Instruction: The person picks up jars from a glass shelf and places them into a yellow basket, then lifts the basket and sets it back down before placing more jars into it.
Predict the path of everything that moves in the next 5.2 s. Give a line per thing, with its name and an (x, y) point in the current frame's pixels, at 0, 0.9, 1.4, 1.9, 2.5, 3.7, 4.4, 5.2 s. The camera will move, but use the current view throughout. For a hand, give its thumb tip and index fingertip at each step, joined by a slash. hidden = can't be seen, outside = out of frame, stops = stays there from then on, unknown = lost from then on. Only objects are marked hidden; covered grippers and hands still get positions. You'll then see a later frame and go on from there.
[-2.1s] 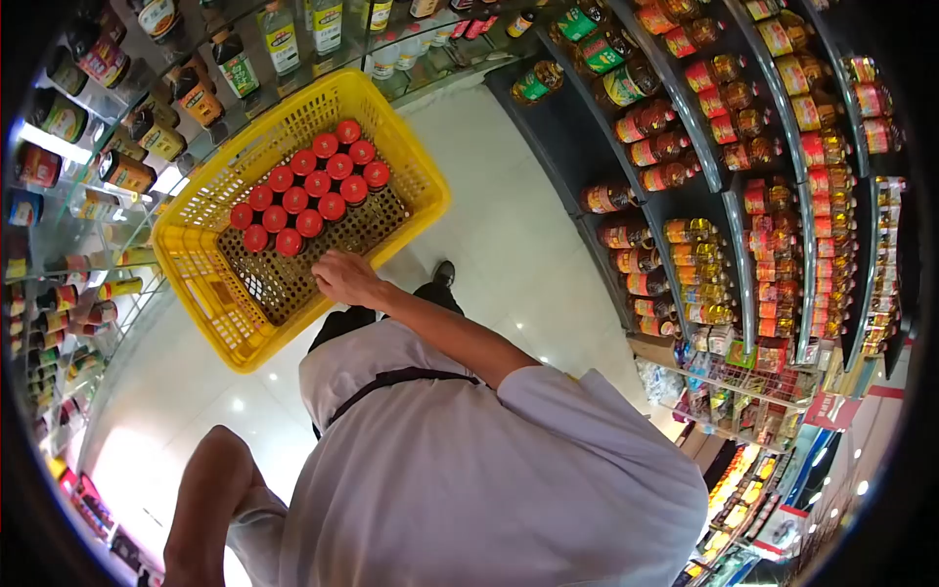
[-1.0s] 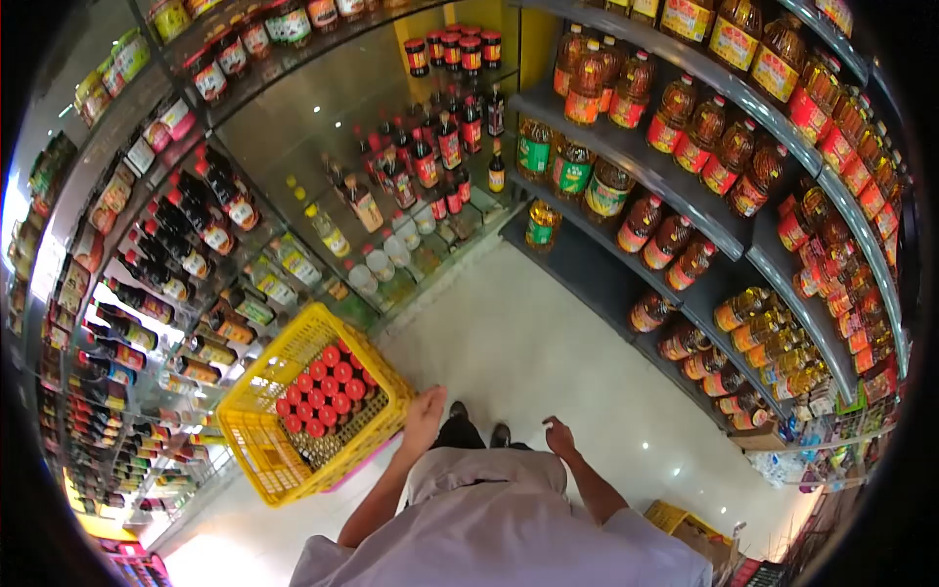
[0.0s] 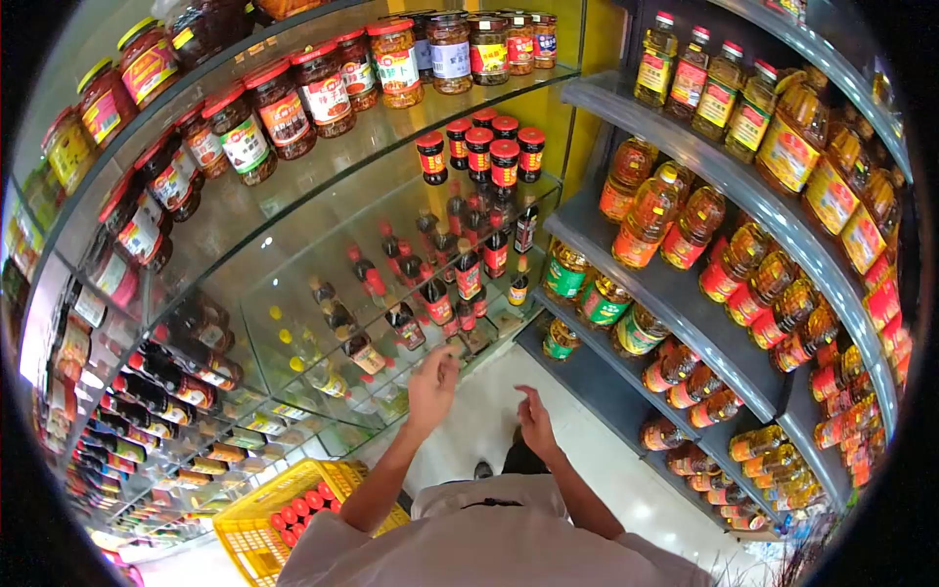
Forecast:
red-lidded dark sauce jar: (431, 157) (432, 153) (417, 248) (422, 419) (444, 546) (264, 586) (306, 553) (301, 553)
left hand: (457, 360)/(456, 347) (450, 161)/(423, 160) (443, 261)/(408, 233) (444, 443)/(407, 389) (468, 572)/(439, 525) outside/(255, 579) (313, 556)/(292, 545) (302, 560)/(299, 555)
right hand: (520, 406)/(517, 390) (437, 202)/(451, 171) (413, 277)/(423, 237) (413, 452)/(411, 416) (438, 563)/(438, 527) outside/(280, 573) outside/(327, 586) (319, 580)/(318, 575)

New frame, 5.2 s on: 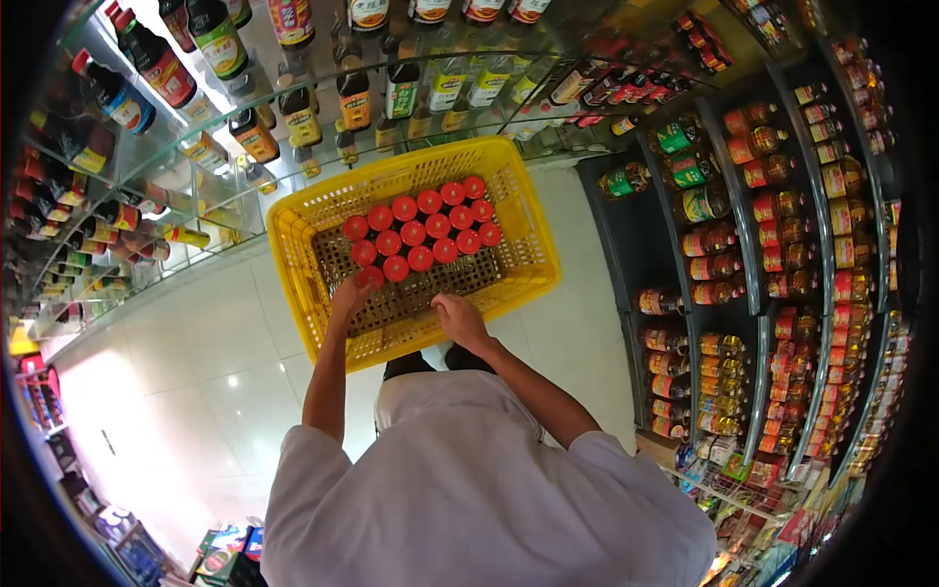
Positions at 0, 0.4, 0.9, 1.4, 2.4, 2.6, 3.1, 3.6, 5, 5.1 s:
red-lidded dark sauce jar: (712, 55) (712, 55) (712, 55) (712, 55) (712, 55) (712, 55) (712, 62) (725, 137) (648, 299) (636, 299)
left hand: (377, 288)/(362, 283) (436, 285)/(433, 286) (631, 293)/(618, 301) (646, 286)/(644, 284) (707, 119)/(711, 113) (714, 79)/(710, 63) (720, 72)/(707, 54) (726, 148)/(718, 124) (671, 313)/(650, 291) (661, 312)/(636, 292)
right hand: (440, 304)/(436, 298) (552, 285)/(550, 277) (594, 362)/(591, 357) (593, 366)/(589, 371) (700, 136)/(697, 140) (716, 89)/(717, 86) (701, 72)/(707, 64) (705, 151)/(709, 139) (640, 319)/(640, 293) (632, 319)/(632, 290)

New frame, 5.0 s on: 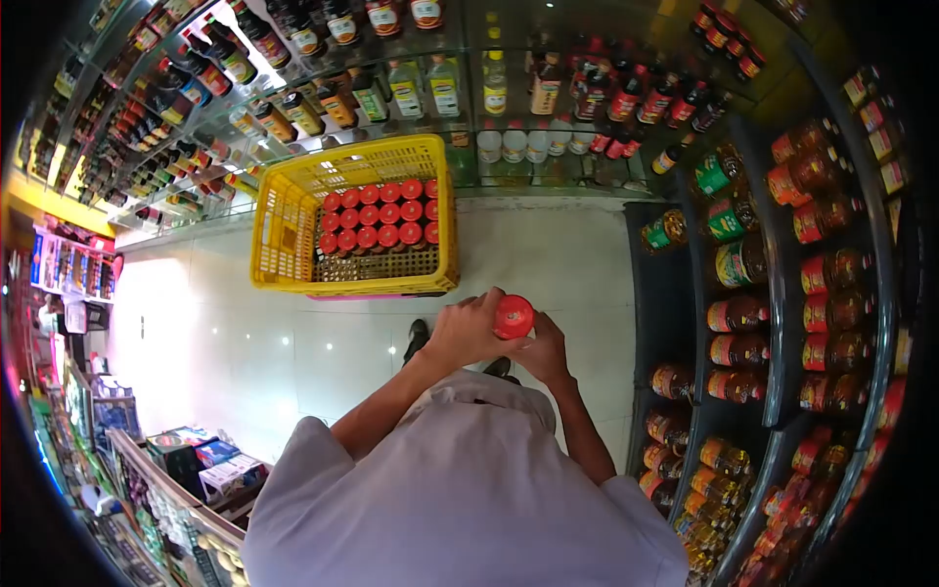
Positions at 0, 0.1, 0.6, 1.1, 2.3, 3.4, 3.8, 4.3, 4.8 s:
red-lidded dark sauce jar: (511, 318) (474, 304) (277, 220) (305, 205) (315, 205) stops
left hand: (525, 343)/(500, 302) (490, 327)/(460, 288) (294, 226)/(273, 215) (315, 208)/(298, 208) (324, 209)/(308, 201) (466, 275)/(475, 258) (487, 268)/(491, 255) (637, 221)/(642, 213) (716, 69)/(711, 54)
right hand: (501, 342)/(516, 312) (470, 330)/(482, 295) (345, 274)/(355, 251) (350, 260)/(362, 253) (356, 264)/(368, 252) (544, 363)/(555, 354) (585, 343)/(586, 328) (658, 260)/(656, 241) (734, 124)/(739, 113)

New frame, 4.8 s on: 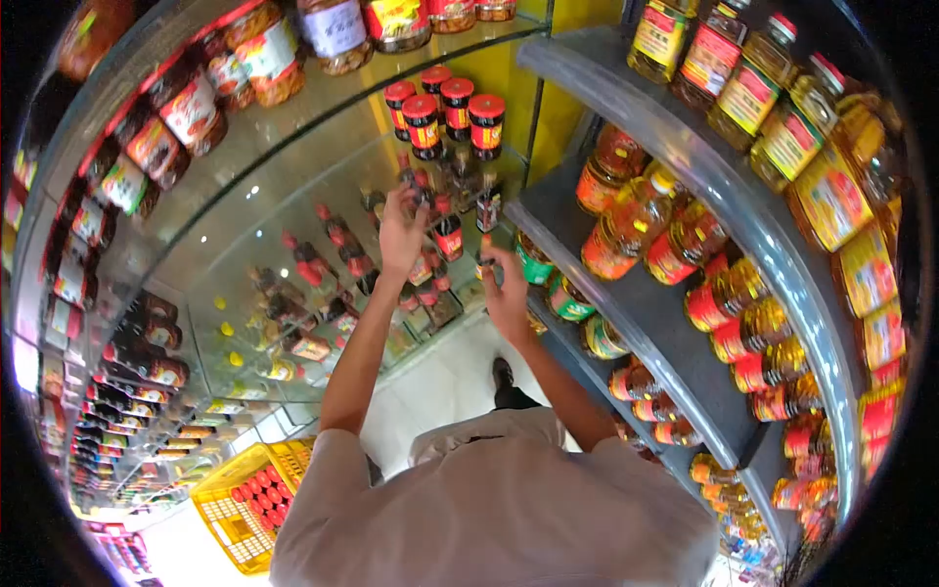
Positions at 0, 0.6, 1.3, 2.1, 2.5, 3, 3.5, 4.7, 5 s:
yellow plastic basket: (252, 503) (252, 503) (252, 503) (252, 503) (252, 503) (252, 503) (252, 503) (277, 509) (280, 508)
red-lidded dark sauce jar: (423, 125) (421, 127) (430, 292) (476, 486) (513, 544) (458, 586) (278, 581) (254, 507) (246, 509)
left hand: (426, 209)/(411, 190) (435, 148)/(411, 140) (444, 324)/(425, 303) (485, 502)/(480, 468) (516, 558)/(510, 531) outside outside/(260, 578) (258, 511)/(244, 502) (247, 514)/(230, 506)
right hand: (486, 270)/(485, 249) (435, 183)/(445, 148) (418, 313)/(423, 266) (456, 508)/(470, 473) (497, 567)/(508, 539) outside/(453, 581) outside/(277, 571) (317, 514)/(318, 504) (321, 512)/(324, 504)

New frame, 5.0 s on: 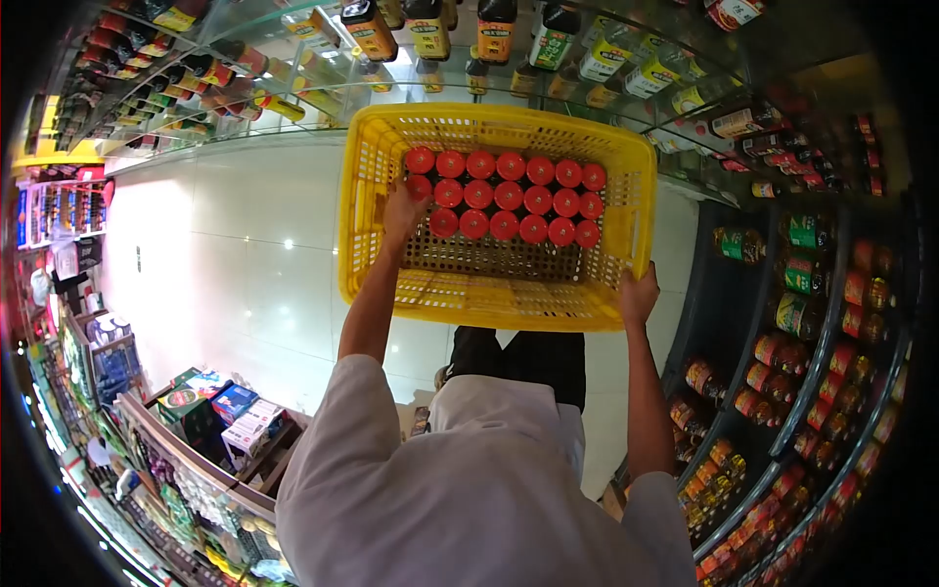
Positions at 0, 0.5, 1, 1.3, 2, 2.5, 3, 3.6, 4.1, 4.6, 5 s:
yellow plastic basket: (499, 217) (496, 215) (490, 212) (488, 211) (490, 213) (507, 221) (582, 203) stops
left hand: (429, 196)/(402, 171) (359, 232)/(344, 228) (360, 232)/(345, 235) (356, 233)/(345, 235) (358, 231)/(346, 233) (358, 227)/(342, 226) (604, 272)/(600, 247) (816, 242)/(819, 227) (843, 138)/(841, 124) (854, 134)/(846, 111) (848, 129)/(841, 111)
right hand: (628, 269)/(636, 262) (630, 270)/(638, 260) (629, 270)/(639, 259) (629, 270)/(640, 257) (630, 270)/(638, 257) (622, 283)/(634, 270) (669, 318)/(666, 315) (757, 317)/(754, 320) (857, 198)/(860, 194) (849, 152)/(853, 153) (851, 152)/(856, 155)

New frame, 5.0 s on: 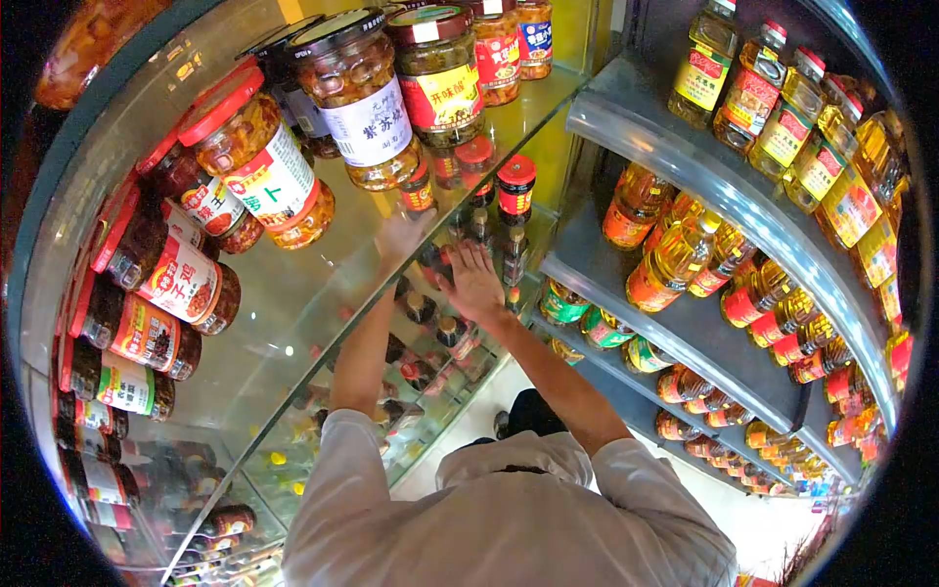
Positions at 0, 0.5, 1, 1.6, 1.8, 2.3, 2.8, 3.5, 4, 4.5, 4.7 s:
red-lidded dark sauce jar: (417, 189) (410, 242) (413, 270) (420, 269) (420, 268) (420, 268) (461, 338) outside outside outside outside
left hand: (429, 216)/(409, 210) (432, 274)/(405, 251) (427, 300)/(402, 280) (432, 300)/(405, 287) (432, 299)/(405, 286) (432, 300)/(406, 284) (469, 363)/(433, 327) (573, 585)/(530, 582) outside outside outside
right hand: (439, 273)/(452, 245) (431, 286)/(451, 247) (427, 306)/(441, 255) (433, 305)/(448, 251) (431, 305)/(447, 251) (431, 306)/(446, 252) (460, 367)/(466, 321) (556, 578)/(545, 563) outside outside outside

